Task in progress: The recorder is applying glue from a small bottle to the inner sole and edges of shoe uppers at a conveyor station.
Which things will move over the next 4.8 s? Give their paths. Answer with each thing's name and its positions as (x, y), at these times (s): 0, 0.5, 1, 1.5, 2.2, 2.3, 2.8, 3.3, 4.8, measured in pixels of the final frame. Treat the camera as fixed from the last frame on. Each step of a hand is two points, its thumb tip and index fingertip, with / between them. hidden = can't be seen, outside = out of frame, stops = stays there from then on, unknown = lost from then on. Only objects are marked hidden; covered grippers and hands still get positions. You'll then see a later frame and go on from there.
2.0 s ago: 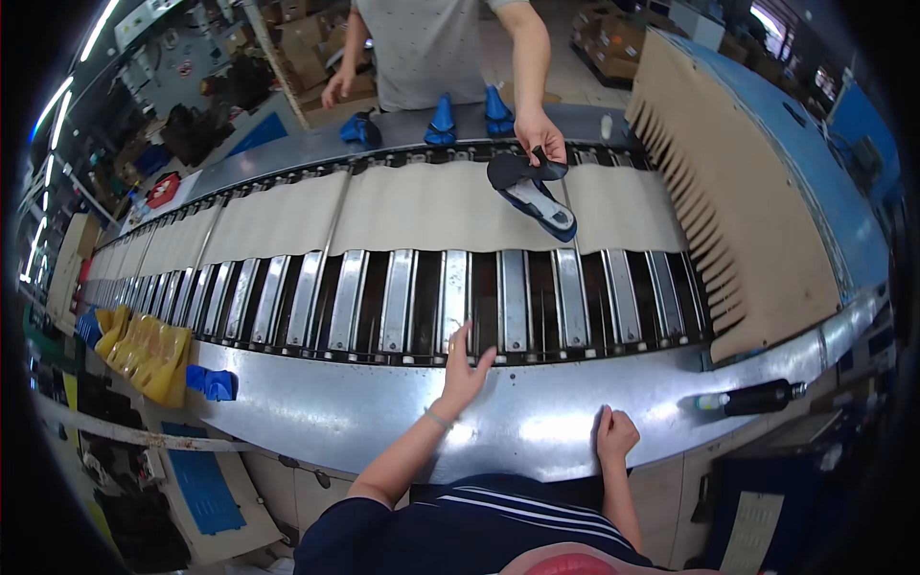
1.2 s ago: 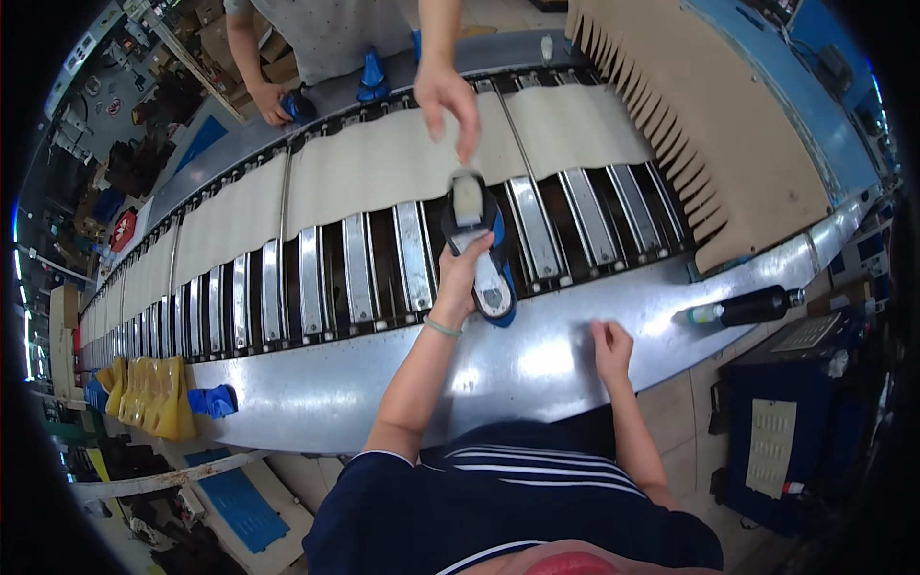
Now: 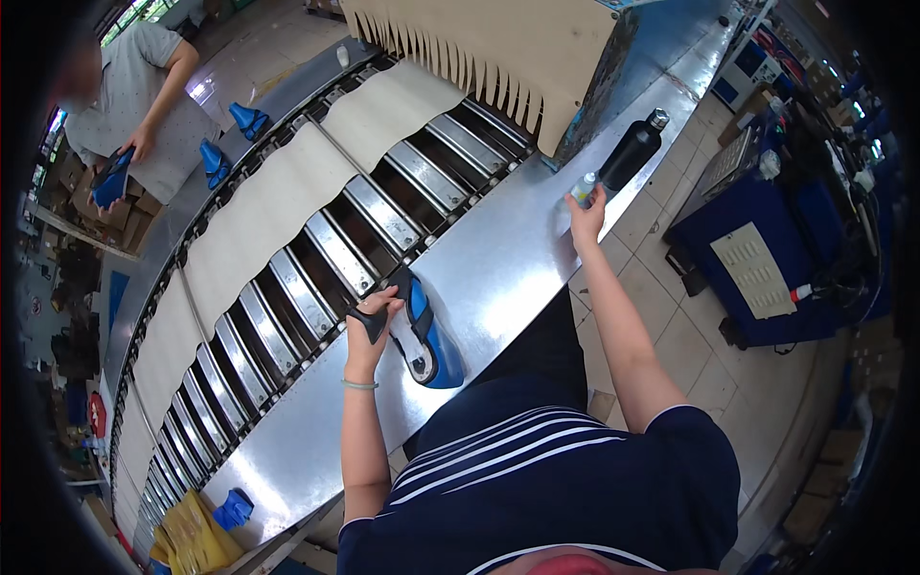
black high-heeled shoe on blue last: (418, 328) (422, 333) (419, 323) (419, 323) (419, 323) (419, 323) (419, 323) (419, 323) (441, 311)
small glue bottle with yellow label: (584, 188) (497, 245) (447, 330) (472, 308) (505, 278) (508, 278) (512, 277) (546, 251) (474, 270)
tiny white bottle cap: (591, 177) (494, 228) (432, 323) (451, 291) hidden hidden hidden hidden (493, 254)
left hand: (401, 305)/(396, 300) (365, 350)/(357, 322) (433, 329)/(431, 309) (460, 294)/(453, 290) (489, 263)/(484, 257) (503, 261)/(502, 253) (509, 254)/(503, 252) (497, 263)/(499, 254) (417, 298)/(413, 280)
right hand: (568, 195)/(593, 185) (496, 263)/(494, 243) (462, 339)/(447, 334) (472, 320)/(462, 301) (492, 291)/(488, 271) (501, 290)/(495, 272) (505, 288)/(509, 266) (539, 261)/(547, 240) (470, 280)/(472, 260)

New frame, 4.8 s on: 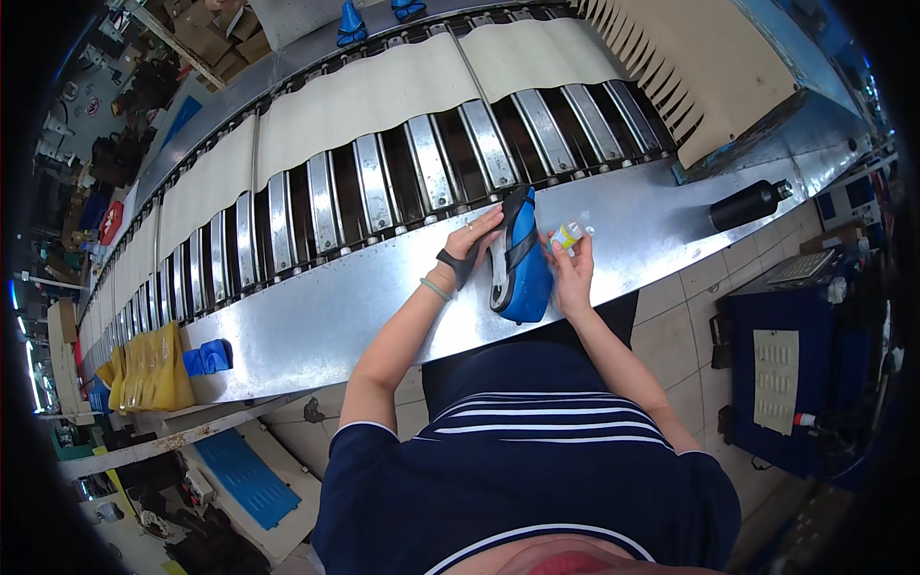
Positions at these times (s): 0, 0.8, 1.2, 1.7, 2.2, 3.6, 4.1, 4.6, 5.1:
black high-heeled shoe on blue last: (515, 259) (496, 272) (508, 266) (510, 266) (509, 267) (511, 274) (508, 273) (508, 275) (515, 287)
small glue bottle with yellow label: (568, 236) (598, 237) (546, 226) (529, 226) (528, 226) (547, 231) (537, 224) (570, 235) (571, 265)
left hand: (496, 236)/(502, 216) (474, 244)/(468, 233) (486, 230)/(478, 230) (491, 226)/(477, 233) (488, 226)/(472, 231) (498, 228)/(476, 233) (492, 224)/(473, 231) (493, 228)/(477, 233) (496, 270)/(501, 241)
right hand: (556, 244)/(566, 226) (608, 253)/(602, 223) (552, 235)/(548, 214) (533, 236)/(534, 214) (530, 238)/(532, 214) (547, 240)/(549, 218) (538, 231)/(541, 214) (589, 230)/(558, 239) (586, 267)/(550, 268)

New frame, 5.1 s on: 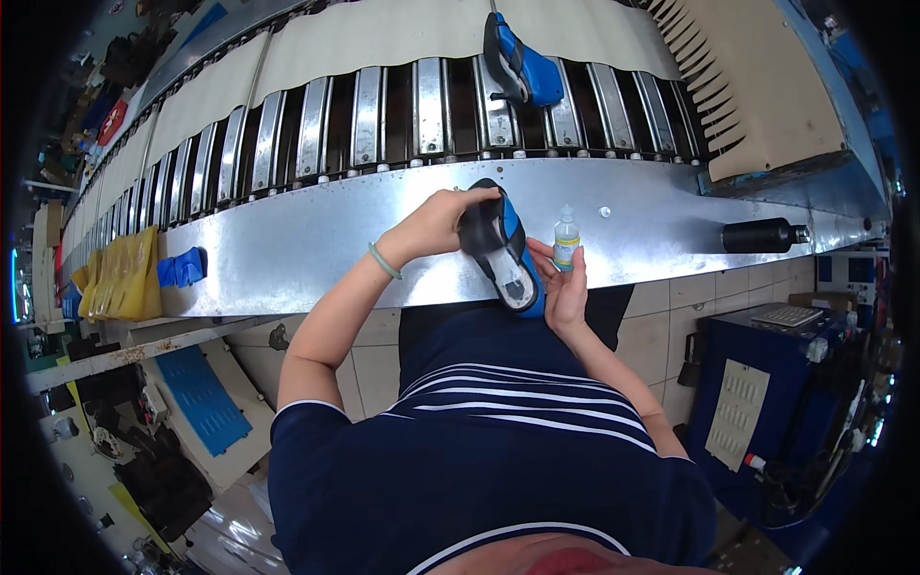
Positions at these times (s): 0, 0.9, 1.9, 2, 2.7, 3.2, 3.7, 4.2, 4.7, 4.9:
black high-heeled shoe on blue last: (502, 250) (517, 283) (521, 277) (521, 277) (522, 274) (521, 274) (526, 275) stops
small glue bottle with yellow label: (566, 241) (598, 235) (557, 229) (557, 229) (562, 228) (565, 224) (532, 215) (509, 225) (580, 226) (586, 233)
left hand: (485, 227)/(498, 198) (501, 236)/(495, 243) (507, 234)/(496, 248) (507, 233)/(497, 246) (505, 226)/(503, 230) (501, 219)/(503, 223) (504, 217)/(508, 219) (505, 216)/(508, 220) (510, 214)/(514, 216) (508, 229)/(510, 230)
right hand: (582, 248)/(544, 240) (616, 239)/(589, 226) (561, 232)/(562, 213) (560, 233)/(564, 213) (570, 229)/(568, 213) (583, 218)/(567, 219) (536, 215)/(532, 201) (509, 230)/(511, 208) (597, 218)/(570, 224) (605, 226)/(573, 235)

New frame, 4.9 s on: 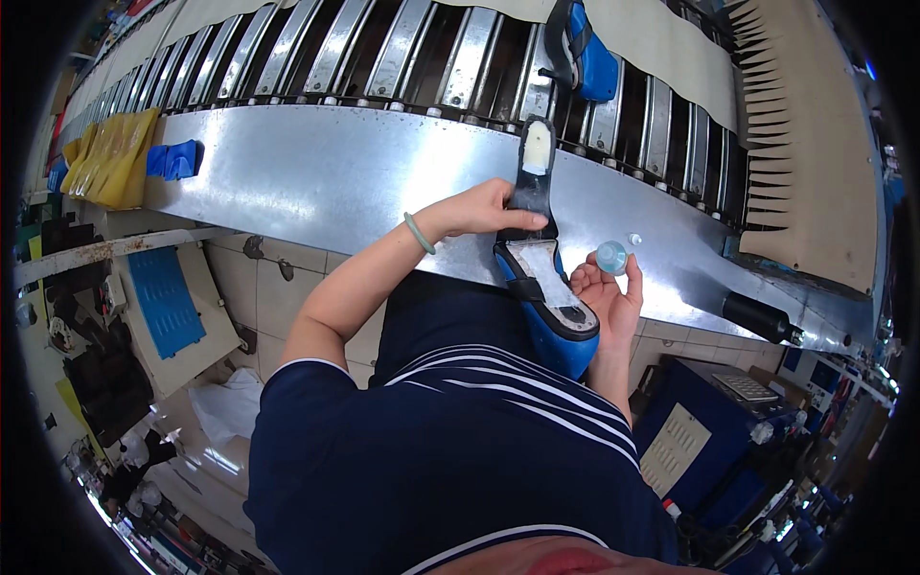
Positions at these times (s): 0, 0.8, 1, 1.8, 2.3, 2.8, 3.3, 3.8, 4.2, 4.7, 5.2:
black high-heeled shoe on blue last: (543, 277) (565, 285) (565, 286) (563, 285) (561, 285) (555, 284) (547, 286) stops
small glue bottle with yellow label: (612, 257) (579, 235) (572, 233) (562, 232) (558, 232) (606, 237) (593, 242) (581, 238) (568, 236) (561, 235) (560, 236)
left hand: (539, 225)/(537, 225) (543, 228)/(529, 238) (544, 226)/(528, 236) (540, 221)/(531, 232) (537, 217)/(531, 228) (528, 226)/(526, 231) (523, 238)/(508, 244) (520, 233)/(511, 238) (521, 233)/(506, 241) (521, 231)/(512, 237) (522, 227)/(514, 236)
right hand: (632, 257)/(599, 254) (587, 234)/(586, 220) (576, 239)/(580, 218) (563, 243)/(570, 216) (555, 243)/(563, 212) (616, 234)/(613, 226) (596, 237)/(606, 232) (583, 236)/(595, 225) (564, 241)/(579, 220) (552, 248)/(568, 218) (549, 251)/(562, 217)

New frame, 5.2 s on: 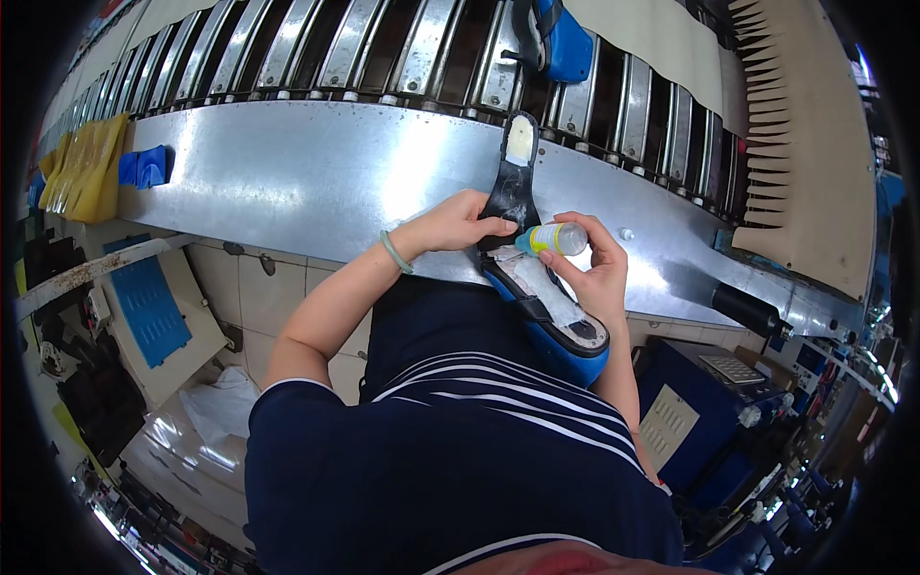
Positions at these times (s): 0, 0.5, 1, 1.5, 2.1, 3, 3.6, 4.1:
black high-heeled shoe on blue last: (538, 285) (534, 280) (528, 260) (517, 270) (530, 273) (532, 274) (531, 284) (530, 282)
small glue bottle with yellow label: (553, 240) (536, 238) (559, 213) (563, 231) (590, 230) (577, 223) (582, 222) (584, 233)
left hand: (512, 228)/(503, 235) (507, 233)/(489, 236) (509, 223)/(503, 225) (495, 241)/(488, 241) (517, 240)/(501, 235) (518, 235)/(508, 230) (511, 251)/(508, 240) (512, 236)/(515, 232)
right hand: (543, 256)/(556, 221) (539, 259)/(549, 225) (574, 218)/(576, 192) (580, 239)/(577, 212) (611, 239)/(602, 215) (596, 225)/(591, 206) (604, 221)/(589, 214) (586, 227)/(598, 220)

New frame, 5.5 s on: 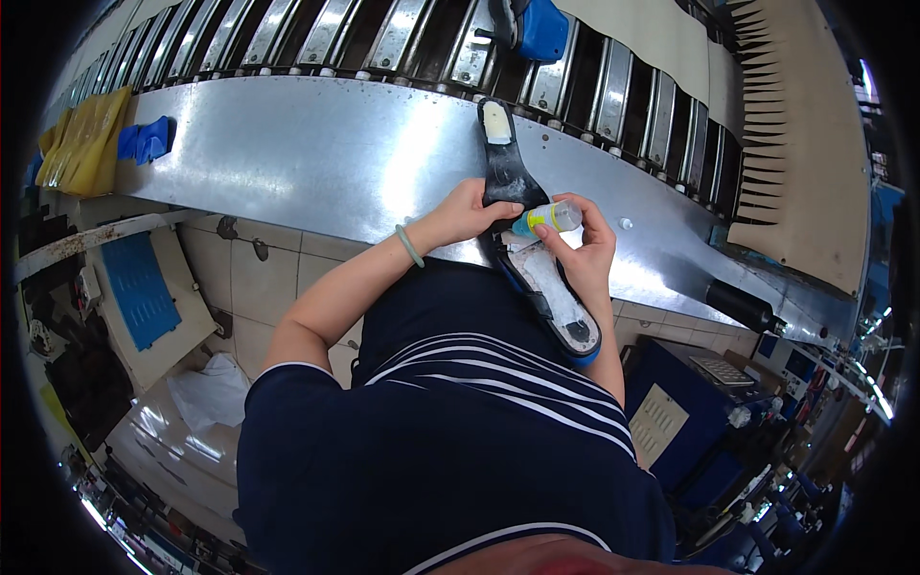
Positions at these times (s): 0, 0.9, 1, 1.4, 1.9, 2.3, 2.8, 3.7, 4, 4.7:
small glue bottle with yellow label: (548, 220) (534, 224) (535, 224) (541, 224) (540, 223) (544, 221) (546, 220) (549, 220) (553, 220) (585, 221)
left hand: (519, 211)/(523, 210) (518, 207)/(519, 211) (519, 205)/(518, 211) (521, 201)/(515, 210) (525, 201)/(518, 206) (527, 200)/(502, 209) (521, 200)/(517, 204) (517, 200)/(515, 201) (513, 200)/(503, 202) (522, 221)/(521, 212)
right hand: (539, 230)/(557, 203) (526, 241)/(539, 206) (527, 240)/(541, 206) (531, 239)/(546, 205) (531, 237)/(545, 203) (536, 235)/(552, 202) (539, 232)/(553, 202) (543, 230)/(557, 204) (550, 227)/(563, 203) (598, 216)/(599, 207)

